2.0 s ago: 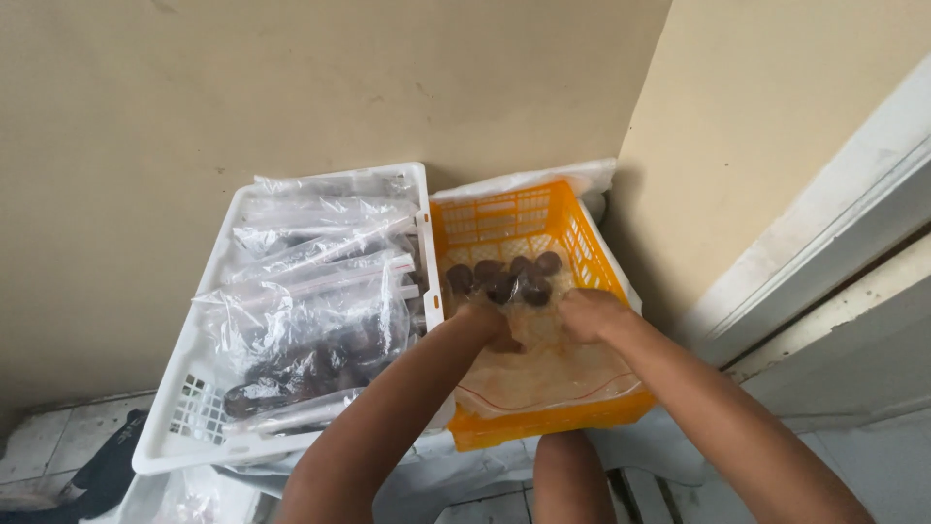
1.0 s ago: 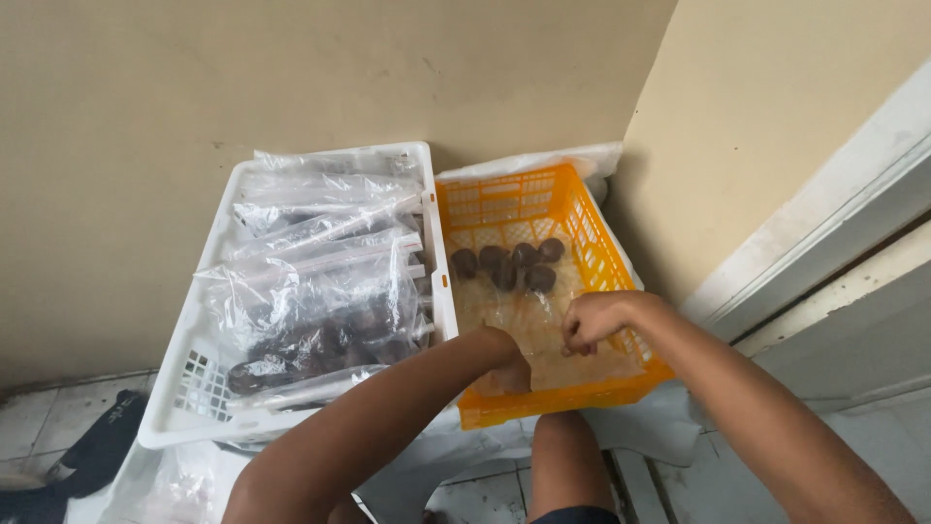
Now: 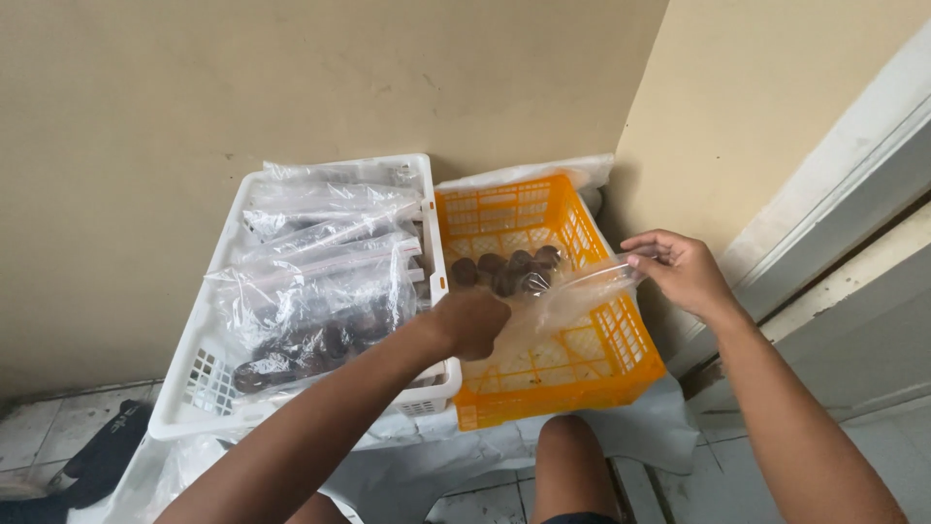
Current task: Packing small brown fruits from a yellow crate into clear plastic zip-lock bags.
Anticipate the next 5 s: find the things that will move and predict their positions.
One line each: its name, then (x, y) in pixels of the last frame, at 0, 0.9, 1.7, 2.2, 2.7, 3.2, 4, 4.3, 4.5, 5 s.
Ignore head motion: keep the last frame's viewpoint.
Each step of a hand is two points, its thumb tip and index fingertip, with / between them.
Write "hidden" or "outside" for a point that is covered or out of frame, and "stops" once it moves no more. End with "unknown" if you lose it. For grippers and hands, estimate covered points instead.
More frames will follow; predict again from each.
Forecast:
clear zip-lock bag of brown fruits: (535, 295) (535, 253) (532, 268) (529, 263) (526, 260) (523, 263) (520, 259) stops
left hand: (491, 339)/(487, 333) (443, 230)/(459, 238) (450, 236)/(453, 238) (435, 230)/(454, 230) (451, 247)/(447, 226) (430, 237)/(430, 226) (435, 243)/(437, 223) (431, 233)/(436, 229) (428, 234)/(431, 227) (442, 250)/(439, 228)
right hand: (631, 260)/(624, 242) (648, 228)/(642, 227) (650, 237)/(636, 254) (654, 236)/(644, 251) (629, 250)/(637, 224) (637, 245)/(640, 241) (613, 257)/(612, 229) (622, 247)/(615, 240) (626, 247)/(630, 234) (615, 257)/(625, 227)

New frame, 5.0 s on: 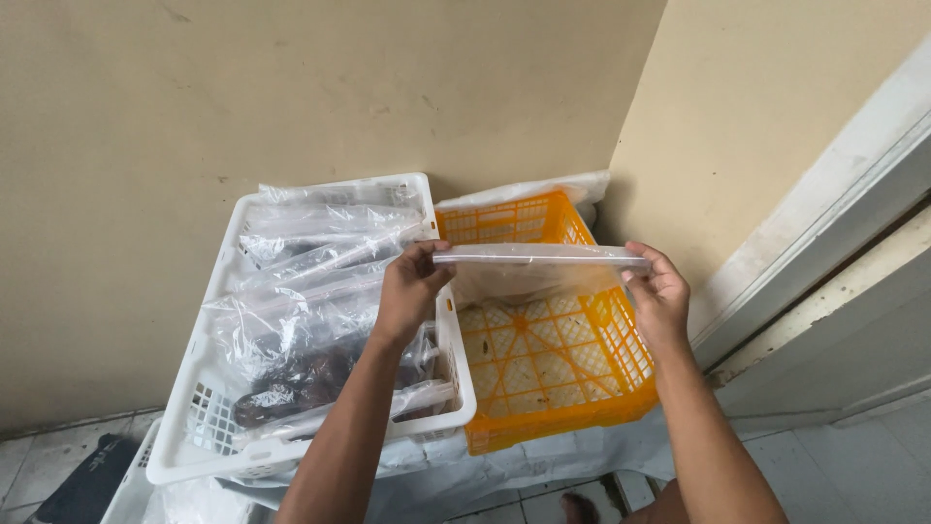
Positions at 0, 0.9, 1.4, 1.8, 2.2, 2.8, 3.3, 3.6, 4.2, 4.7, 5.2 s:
clear zip-lock bag of brown fruits: (532, 272) (534, 274) (530, 276) (528, 280) (531, 283) (528, 283) (529, 290) (531, 293) (539, 291) stops
left hand: (454, 271)/(450, 249) (442, 262)/(445, 252) (446, 268)/(446, 248) (444, 261)/(446, 261) (433, 265)/(445, 263) (442, 272)/(447, 264) (434, 276)/(443, 266) (489, 288)/(487, 263) (537, 300)/(523, 282) (531, 292)/(528, 281) (526, 297)/(520, 268)
right hand: (624, 272)/(632, 243) (638, 264)/(646, 254) (619, 274)/(627, 251) (624, 269)/(627, 259) (627, 265)/(642, 257) (625, 268)/(627, 254) (626, 265)/(630, 258) (627, 262)/(630, 260) (557, 300)/(558, 276) (572, 289)/(558, 279) (544, 302)/(543, 274)

